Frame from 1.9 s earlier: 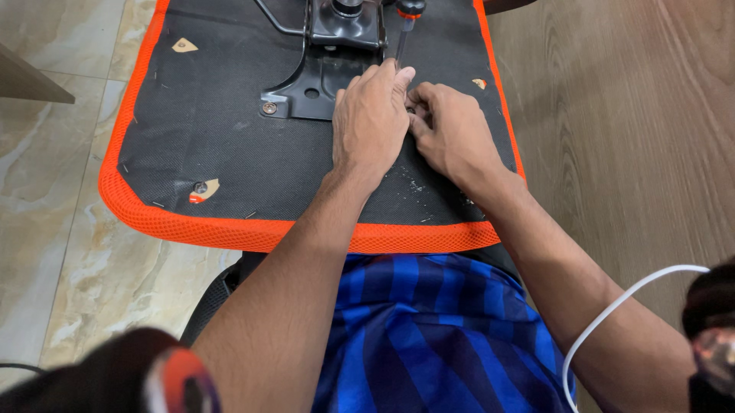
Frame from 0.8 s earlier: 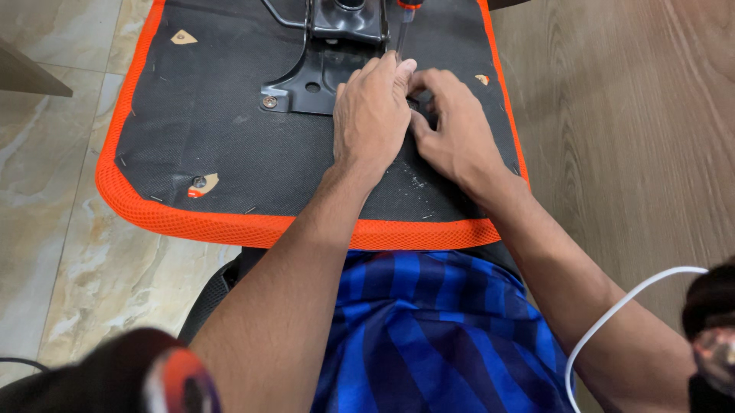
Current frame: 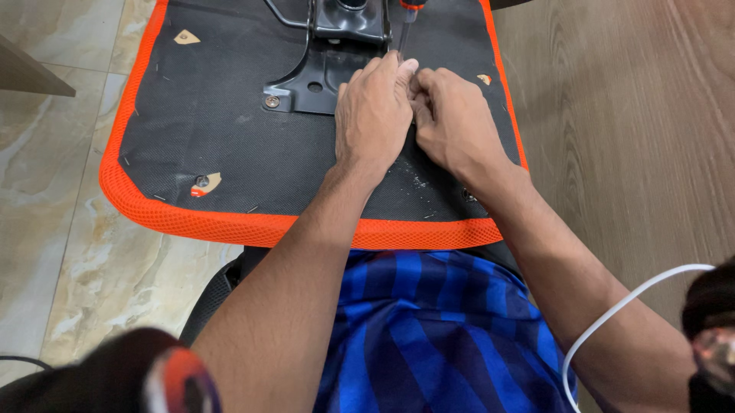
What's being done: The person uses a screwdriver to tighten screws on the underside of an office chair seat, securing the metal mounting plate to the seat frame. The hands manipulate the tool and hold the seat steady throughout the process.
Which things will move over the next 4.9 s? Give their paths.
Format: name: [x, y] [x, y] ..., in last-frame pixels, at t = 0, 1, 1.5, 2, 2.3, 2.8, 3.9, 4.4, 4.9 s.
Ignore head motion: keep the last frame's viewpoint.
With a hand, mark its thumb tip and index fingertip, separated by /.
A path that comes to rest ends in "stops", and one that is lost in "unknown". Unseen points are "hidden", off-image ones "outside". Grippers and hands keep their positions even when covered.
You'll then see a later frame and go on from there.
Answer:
right hand: [409, 95]/[413, 90] [408, 112]/[425, 92] [412, 114]/[421, 89] [419, 108]/[419, 98] [413, 110]/[421, 89] [425, 113]/[411, 101] [423, 114]/[411, 101] [429, 113]/[414, 100] [414, 106]/[417, 96]

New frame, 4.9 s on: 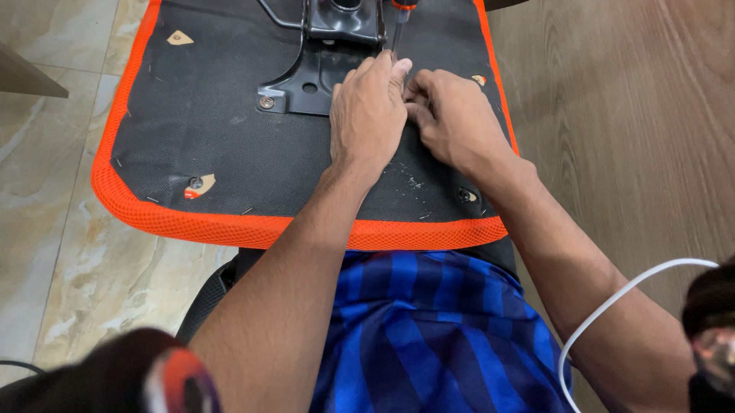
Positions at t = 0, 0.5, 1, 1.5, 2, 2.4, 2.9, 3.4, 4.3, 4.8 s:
red and black screwdriver: [404, 5] [405, 7] [407, 7] [409, 8] [409, 12] [413, 12] [411, 11] [418, 17] [404, 10] [402, 7]

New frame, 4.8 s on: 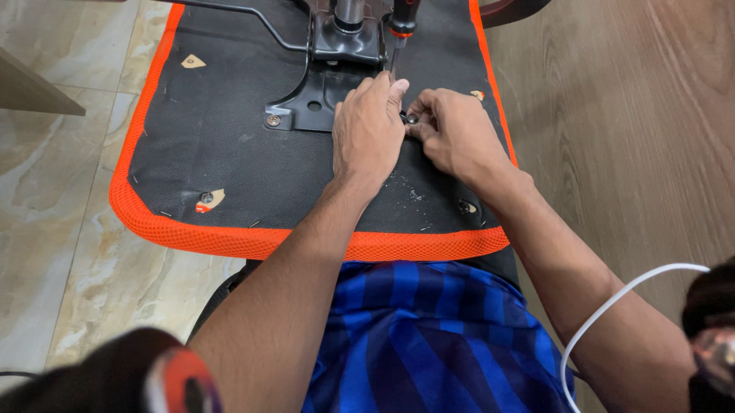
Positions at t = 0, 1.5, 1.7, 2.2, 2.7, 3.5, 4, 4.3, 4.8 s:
red and black screwdriver: [402, 29] [402, 30] [404, 30] [410, 34] [488, 59] [500, 70] [501, 65] stops
dark metal screw: [411, 118] hidden [409, 114] [421, 110] [484, 97] [475, 86] [476, 89] hidden hidden
left hand: [404, 82]/[391, 84] [404, 83]/[391, 84] [405, 86]/[393, 89] [408, 84]/[395, 81] [453, 105]/[443, 108] [462, 106]/[451, 119] stops
right hand: [420, 122]/[416, 116] [406, 119]/[433, 127] [408, 119]/[417, 113] [423, 114]/[419, 109] [491, 96]/[494, 88] [483, 90]/[481, 78] [485, 87]/[495, 81] [477, 94]/[486, 88] [474, 86]/[493, 74]

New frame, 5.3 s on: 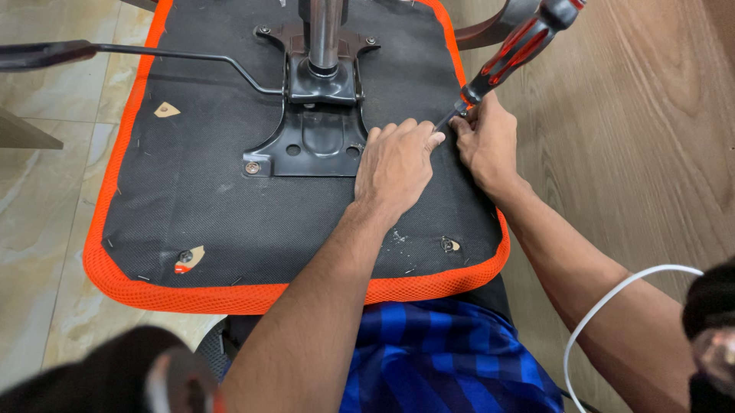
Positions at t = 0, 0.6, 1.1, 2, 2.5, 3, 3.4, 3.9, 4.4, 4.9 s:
right hand: [457, 120]/[469, 104] [455, 117]/[470, 117] [447, 115]/[470, 129] [452, 120]/[468, 122] [439, 116]/[461, 115] [450, 120]/[467, 112] [450, 122]/[466, 133] [450, 121]/[462, 124] [449, 120]/[457, 127] [451, 119]/[465, 127]

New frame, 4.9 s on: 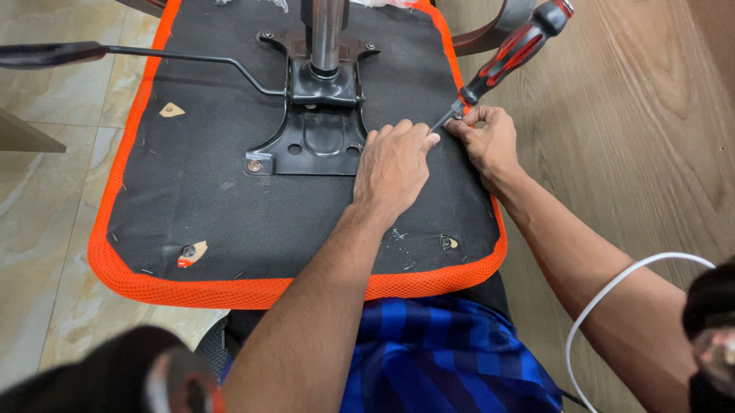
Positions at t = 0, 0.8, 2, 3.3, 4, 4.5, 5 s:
red and black screwdriver: [471, 94] [471, 91] [473, 95] [472, 93] [480, 106] [462, 65] [445, 62]
left hand: [436, 136]/[425, 146] [435, 137]/[423, 153] [434, 138]/[426, 149] [433, 138]/[424, 152] [432, 133]/[423, 138] [422, 112]/[425, 113] [408, 105]/[414, 120]
right hand: [449, 122]/[463, 130] [449, 121]/[452, 124] [449, 123]/[462, 127] [452, 125]/[461, 132] [421, 136]/[410, 118] [405, 138]/[400, 123] [430, 109]/[426, 109]

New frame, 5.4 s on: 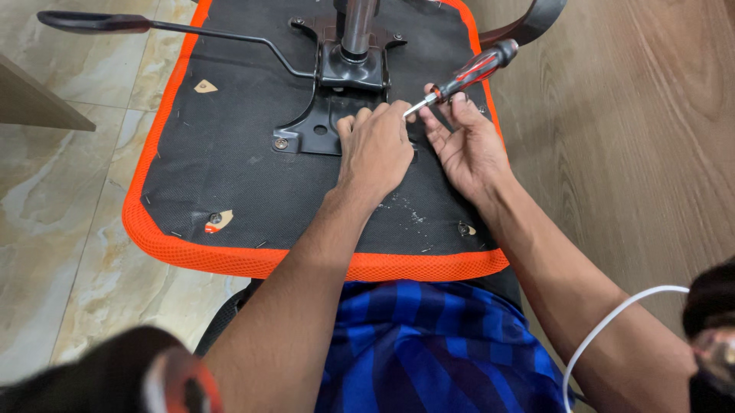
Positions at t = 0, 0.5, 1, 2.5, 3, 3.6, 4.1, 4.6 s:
red and black screwdriver: [444, 91] [403, 93] stops
small metal screw: [444, 109] [425, 120] [414, 144] [402, 150] stops
left hand: [404, 120]/[408, 120] [380, 108]/[374, 125] stops
right hand: [460, 90]/[448, 91] [416, 129]/[416, 122] [415, 150]/[415, 138] [404, 154]/[423, 154] [399, 157]/[405, 141] [397, 156]/[422, 153] [400, 152]/[415, 151] [402, 155]/[409, 146]

